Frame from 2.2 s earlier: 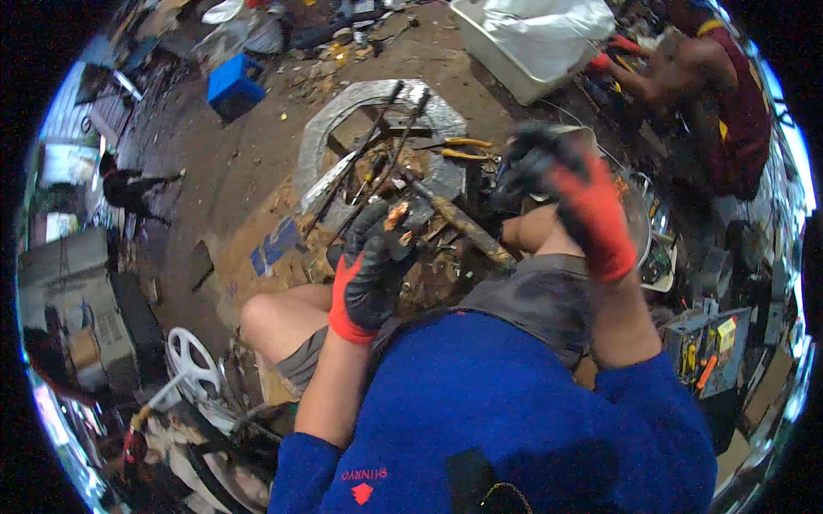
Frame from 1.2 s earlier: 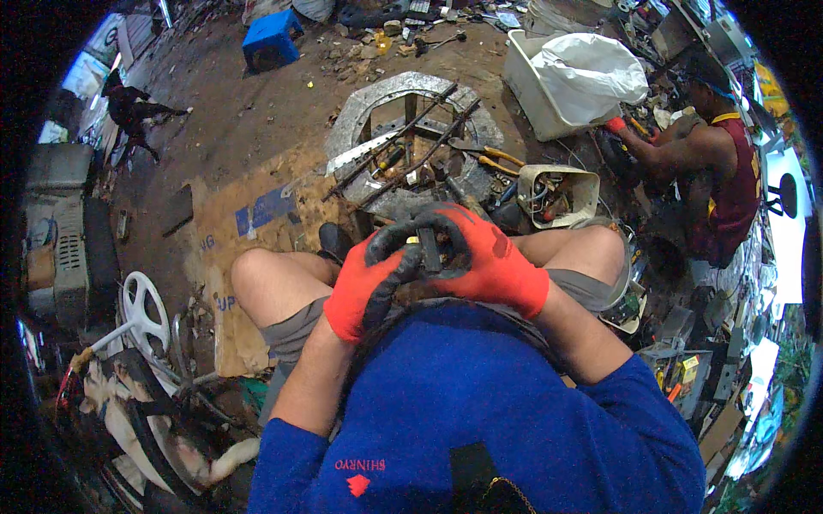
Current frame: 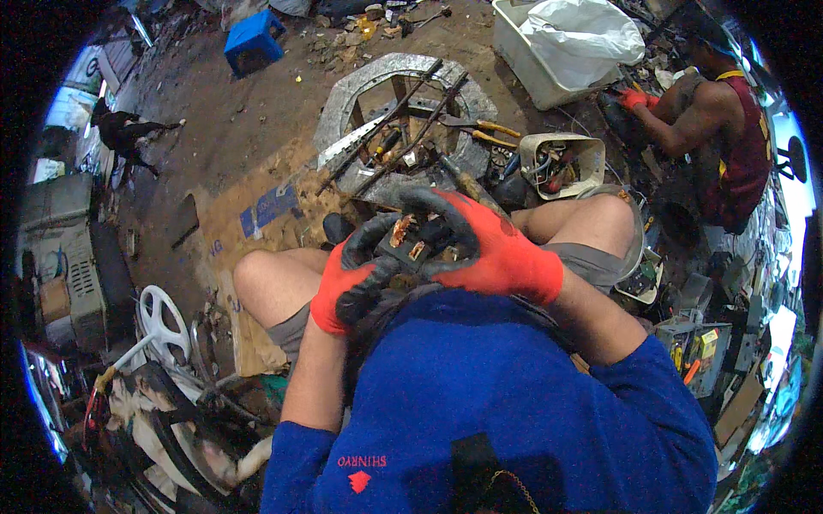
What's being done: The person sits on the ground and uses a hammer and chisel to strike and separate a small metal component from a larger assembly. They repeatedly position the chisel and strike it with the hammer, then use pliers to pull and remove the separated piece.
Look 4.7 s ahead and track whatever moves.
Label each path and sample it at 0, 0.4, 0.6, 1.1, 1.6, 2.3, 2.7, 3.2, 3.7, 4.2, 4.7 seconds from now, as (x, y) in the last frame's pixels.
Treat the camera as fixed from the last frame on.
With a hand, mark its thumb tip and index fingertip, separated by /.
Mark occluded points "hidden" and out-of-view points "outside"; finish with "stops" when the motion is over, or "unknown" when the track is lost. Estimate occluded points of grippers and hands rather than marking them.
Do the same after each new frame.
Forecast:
small transformer with copper windings: (408, 243) (416, 263) (421, 269) (392, 260) (397, 250) (399, 244) (398, 240) (391, 217) (393, 210) (400, 207) (401, 216)
left hand: (392, 260)/(399, 224) (395, 268)/(416, 238) (394, 265)/(420, 241) (370, 272)/(394, 224) (395, 274)/(386, 224) (409, 261)/(395, 223) (410, 253)/(393, 220) (403, 226)/(378, 206) (408, 214)/(372, 196) (418, 216)/(377, 197) (414, 223)/(386, 201)
right hand: (435, 279)/(418, 199) (432, 292)/(403, 234) (434, 297)/(404, 240) (435, 284)/(417, 195) (428, 288)/(426, 217) (429, 258)/(413, 223) (426, 246)/(412, 222) (434, 234)/(429, 223) (430, 239)/(426, 225) (368, 111)/(366, 97) (520, 152)/(524, 140)

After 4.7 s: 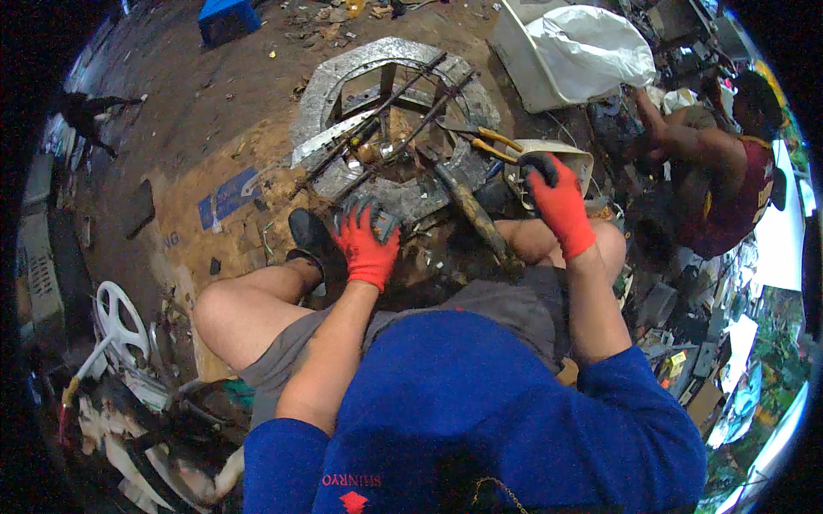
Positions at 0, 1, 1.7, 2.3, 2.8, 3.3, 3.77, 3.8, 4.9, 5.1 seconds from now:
small transformer with copper windings: (382, 224) (382, 233) (372, 236) (344, 228) (358, 227) (349, 231) (355, 232) (352, 235) (361, 227) (360, 231)
claw hammer: (468, 206) (468, 206) (446, 173) (480, 237) (424, 250) (452, 266) (428, 261) (433, 267) (445, 255) (446, 252)
left hand: (396, 232)/(367, 205) (370, 213)/(381, 198) (338, 234)/(370, 214) (317, 213)/(349, 200) (326, 204)/(359, 199) (317, 208)/(352, 200) (328, 207)/(363, 200) (328, 208)/(363, 203) (319, 216)/(358, 194) (323, 220)/(364, 201)
right hand: (526, 172)/(529, 158) (437, 255)/(448, 203) (450, 208)/(464, 174) (478, 299)/(474, 249) (442, 293)/(448, 246) (455, 308)/(461, 262) (446, 300)/(448, 258) (447, 302)/(448, 260) (470, 291)/(466, 256) (469, 287)/(464, 253)

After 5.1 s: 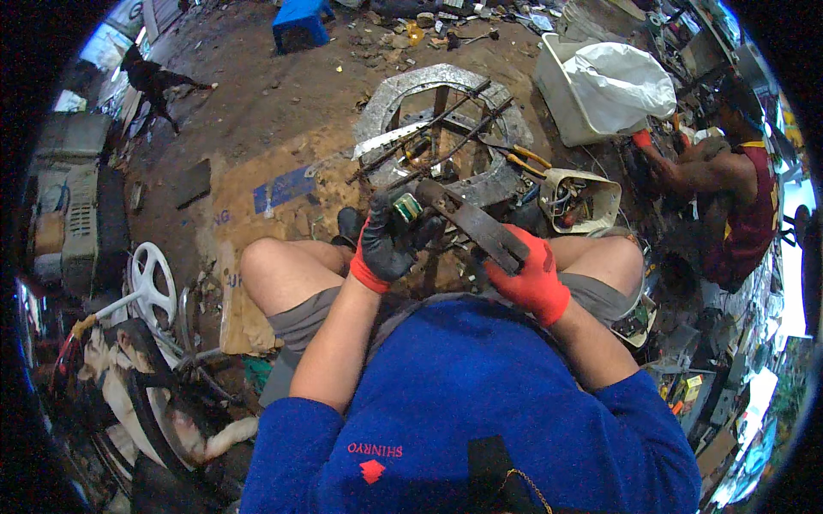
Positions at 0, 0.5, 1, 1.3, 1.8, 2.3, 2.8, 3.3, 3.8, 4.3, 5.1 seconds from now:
small transformer with copper windings: (406, 207) (415, 220) (432, 224) (426, 225) (413, 195) (408, 191) (403, 190) (415, 197) (421, 218) (414, 221) (407, 188)
claw hammer: (476, 225) (464, 230) (485, 226) (491, 226) (501, 223) (461, 251) (460, 242) (469, 231) (492, 224) (490, 210) (481, 246)
left hand: (377, 193)/(413, 184) (392, 195)/(424, 195) (412, 198)/(445, 205) (404, 201)/(437, 202) (386, 177)/(417, 175) (373, 176)/(407, 172) (373, 176)/(411, 170) (387, 185)/(422, 173) (392, 184)/(436, 186) (385, 185)/(427, 195) (378, 176)/(412, 167)
right hand: (494, 264)/(491, 232) (485, 262)/(481, 234) (487, 270)/(492, 234) (487, 266)/(490, 235) (501, 268)/(510, 232) (476, 285)/(476, 252) (477, 280)/(480, 245) (479, 274)/(480, 238) (485, 266)/(491, 226) (497, 257)/(507, 220) (480, 286)/(484, 251)

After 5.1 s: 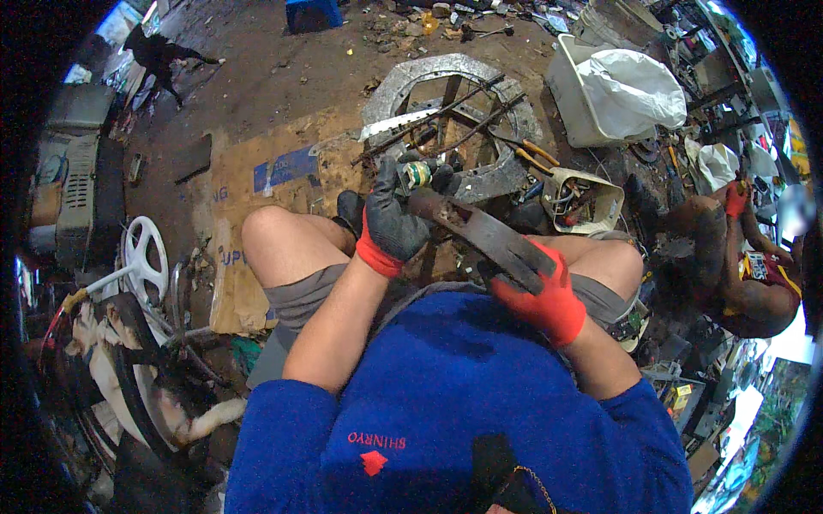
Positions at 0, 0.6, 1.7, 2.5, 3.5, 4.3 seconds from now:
small transformer with copper windings: (414, 175) (413, 175) (467, 184) (464, 172) (463, 185) (489, 194)
claw hammer: (486, 238) (509, 170) (540, 202) stops
left hand: (385, 160)/(421, 153) (389, 171)/(403, 155) (481, 190)/(475, 161) (451, 184)/(443, 162) (452, 190)/(466, 178) (504, 211)/(498, 179)
right hand: (483, 278)/(489, 243) (509, 195)/(528, 178) (479, 194)/(471, 179) (488, 193)/(478, 179) (643, 214)/(644, 210) (524, 208)/(518, 184)

